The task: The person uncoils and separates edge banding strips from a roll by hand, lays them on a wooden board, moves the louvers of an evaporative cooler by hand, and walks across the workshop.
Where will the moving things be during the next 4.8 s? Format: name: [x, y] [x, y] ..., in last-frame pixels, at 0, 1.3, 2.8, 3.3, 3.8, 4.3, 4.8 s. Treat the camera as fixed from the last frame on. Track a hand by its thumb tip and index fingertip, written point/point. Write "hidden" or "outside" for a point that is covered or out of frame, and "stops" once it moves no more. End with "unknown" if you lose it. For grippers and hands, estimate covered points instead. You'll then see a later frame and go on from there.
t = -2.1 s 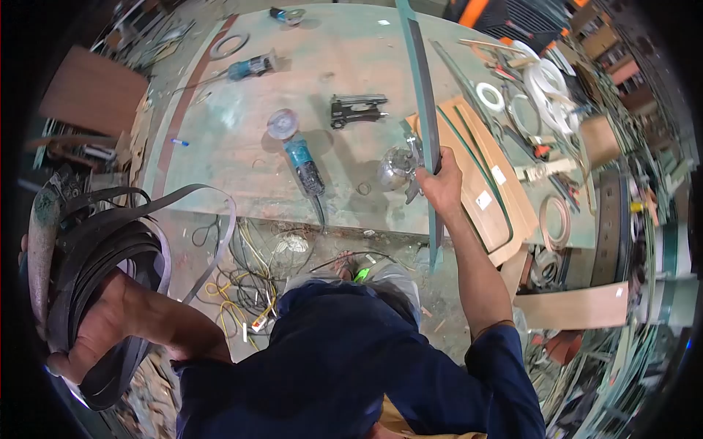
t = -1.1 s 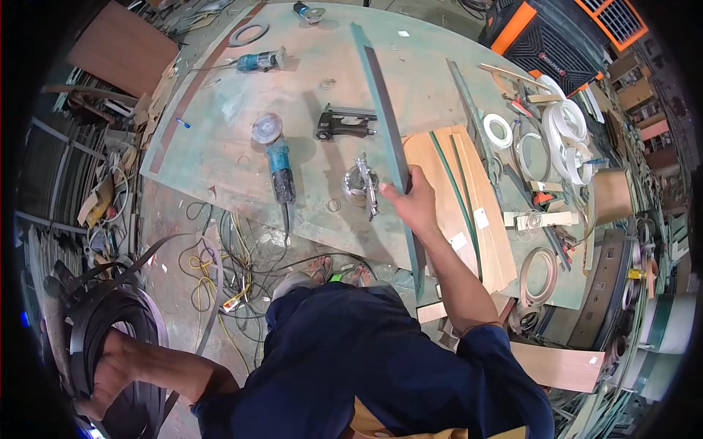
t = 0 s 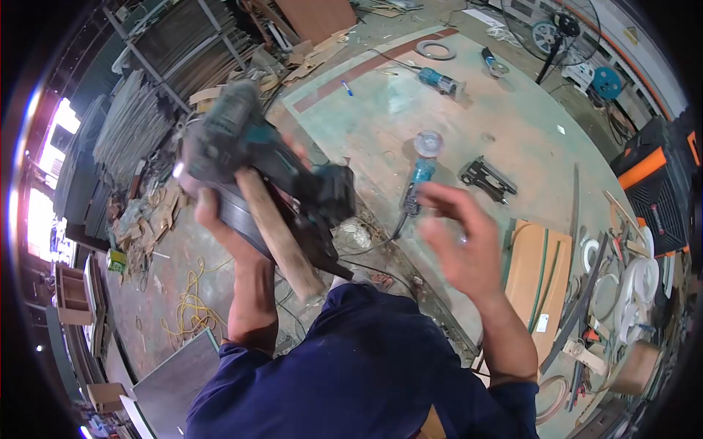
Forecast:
teal cordless impact driver: [269, 154] [459, 212] [593, 327] [596, 322] stops
wooden-handled mallet: [264, 214] [358, 148] [388, 376] [481, 419] [522, 404] [580, 342] hidden
roll of dark edge banding: [250, 214] [336, 151] [402, 382] [433, 386] [408, 398] [375, 413] [380, 417]
left hand: [200, 191]/[265, 132] [339, 155]/[365, 148] [369, 408]/[404, 331] [445, 411]/[459, 375] [400, 406]/[427, 383] [356, 416]/[393, 385] [345, 423]/[390, 392]
right hand: [422, 228]/[433, 192] [441, 212]/[440, 215] [586, 349]/[597, 345] [472, 423]/[479, 384] [495, 406]/[507, 387] [543, 356]/[551, 344] [434, 403]/[433, 390]

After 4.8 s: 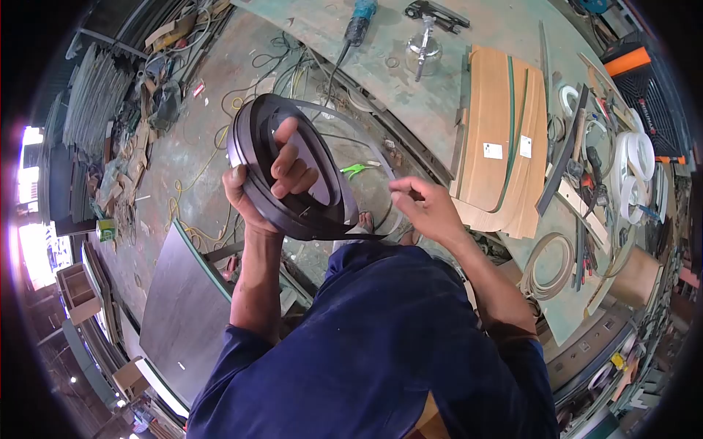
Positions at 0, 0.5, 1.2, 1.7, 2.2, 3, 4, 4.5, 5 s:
roll of dark edge banding: [288, 167] [272, 167] [253, 164] [219, 166] [219, 181] [181, 207] [194, 178] [173, 206] [147, 211]
long dark edge banding strip: hidden hidden hidden [268, 100] [241, 38] [219, 13] [215, 103] [167, 50] [133, 80]
left hand: [234, 170]/[296, 121] [222, 143]/[271, 112] [231, 153]/[268, 126] [214, 155]/[249, 129] [221, 202]/[265, 171] [166, 208]/[187, 171] [186, 180]/[215, 137] [164, 212]/[180, 171] [147, 236]/[155, 193]
right hand: [393, 201]/[390, 186] [339, 230]/[352, 214] [316, 202]/[328, 191] [304, 134]/[309, 115] [266, 38]/[287, 37] outside [235, 119]/[252, 129] [239, 9]/[256, 20] [206, 15]/[220, 8]

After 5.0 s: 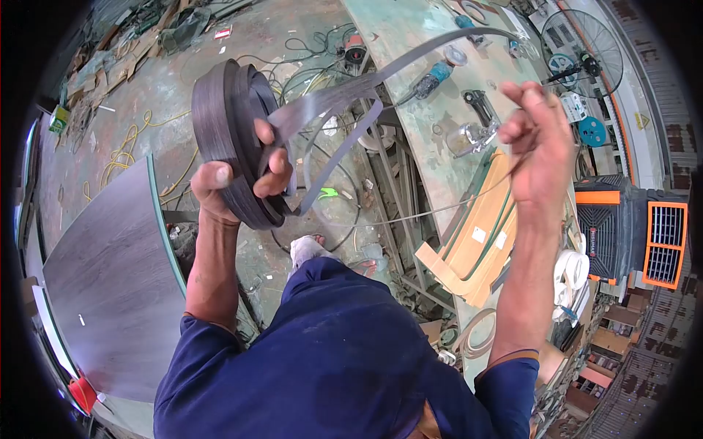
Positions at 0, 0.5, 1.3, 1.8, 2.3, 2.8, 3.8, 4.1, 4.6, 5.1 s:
roll of dark edge banding: [242, 143] [270, 152] [269, 160] [257, 154] [317, 145] [306, 136] [312, 134] [297, 146] [300, 153] [438, 139]
long dark edge banding strip: [461, 38] [404, 150] [401, 146] [407, 152] [400, 150] [395, 161] [398, 177] [432, 178] [583, 236] [508, 373]
short dark edge banding strip: hidden hidden [396, 87] [394, 84] hidden hidden hidden hidden hidden [505, 345]
left hand: [219, 177]/[270, 128] [270, 204]/[319, 158] [286, 197]/[317, 162] [270, 180]/[312, 142] [357, 208]/[389, 165] [358, 214]/[376, 177] [375, 214]/[391, 178] [353, 217]/[364, 184] [230, 167]/[261, 140] [354, 149]/[431, 90]
right hand: [534, 95]/[524, 87] [370, 119]/[381, 123] [457, 111]/[467, 100] [451, 114]/[463, 95] [395, 138]/[413, 108] [387, 152]/[399, 114] [399, 182]/[397, 126] [477, 146]/[468, 104] [642, 251]/[644, 230] unknown

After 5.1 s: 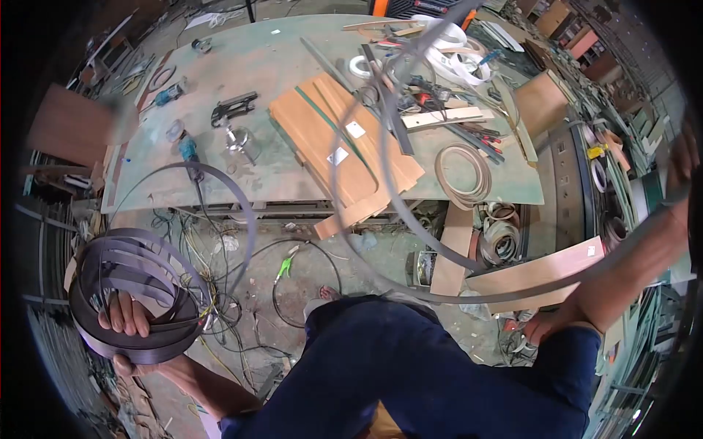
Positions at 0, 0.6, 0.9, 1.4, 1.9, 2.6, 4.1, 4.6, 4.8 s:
roll of dark edge banding: [135, 296] [399, 197] [517, 168] [556, 155] [601, 222] [647, 243] hidden hidden hidden
long dark edge banding strip: [461, 219] [636, 267] [620, 294] [593, 331] [588, 369] [574, 396] [605, 381] [599, 423] outside
left hand: [127, 368]/[105, 315] [367, 223]/[373, 146] [524, 159]/[517, 127] [561, 134]/[562, 135] [612, 207]/[611, 210] [661, 235]/[659, 239] [663, 251]/[669, 242] [640, 355]/[643, 358] [615, 391]/[617, 395]

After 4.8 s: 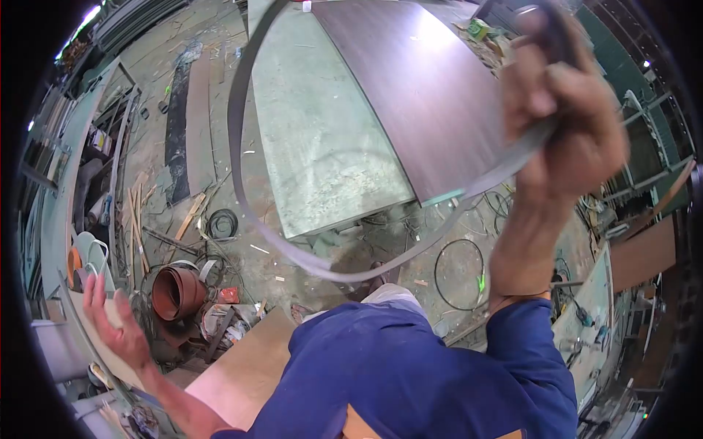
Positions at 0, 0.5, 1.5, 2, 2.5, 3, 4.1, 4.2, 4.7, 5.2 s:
long dark edge banding strip: [384, 143] [479, 71] [438, 118] [438, 117] [444, 121] [438, 123] [445, 130] [444, 131] [449, 132] [453, 135]
short dark edge banding strip: hidden hidden [419, 120] [419, 120] [424, 113] [444, 80] [417, 18] [399, 26] [386, 64] [386, 64]
left hand: [113, 295]/[98, 277] [321, 175]/[302, 153] [384, 170]/[380, 167] [416, 141]/[408, 147] [418, 133]/[414, 136] [406, 141]/[402, 145] [428, 163]/[421, 165] [430, 164]/[422, 168] [434, 160]/[427, 162] [448, 154]/[440, 158]
right hand: [568, 71]/outside [557, 52]/[571, 26] [448, 166]/[449, 157] [434, 141]/[432, 140] [458, 123]/[456, 124] [480, 77]/[479, 77] [444, 18]/[443, 14] [430, 31]/[427, 28] [446, 65]/[444, 65] [507, 178]/[505, 180]

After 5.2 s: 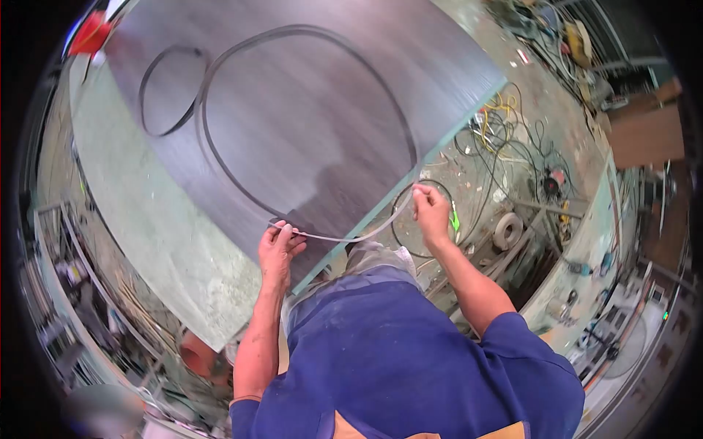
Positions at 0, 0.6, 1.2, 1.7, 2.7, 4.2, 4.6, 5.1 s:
long dark edge banding strip: [310, 134] [314, 117] stops
left hand: [288, 226]/[286, 223] [275, 223]/[278, 221] [282, 295]/[284, 293] [311, 291]/[310, 288] [349, 294]/[342, 292] [357, 295]/[350, 292] [356, 300]/[348, 296] [358, 285]/[351, 279]
right hand: [418, 189]/[415, 192] [443, 262]/[451, 256] [446, 300]/[450, 296] [468, 279]/[469, 276] [474, 275]/[472, 275] [467, 277]/[465, 275] [473, 271]/[470, 270] [476, 268]/[473, 266]

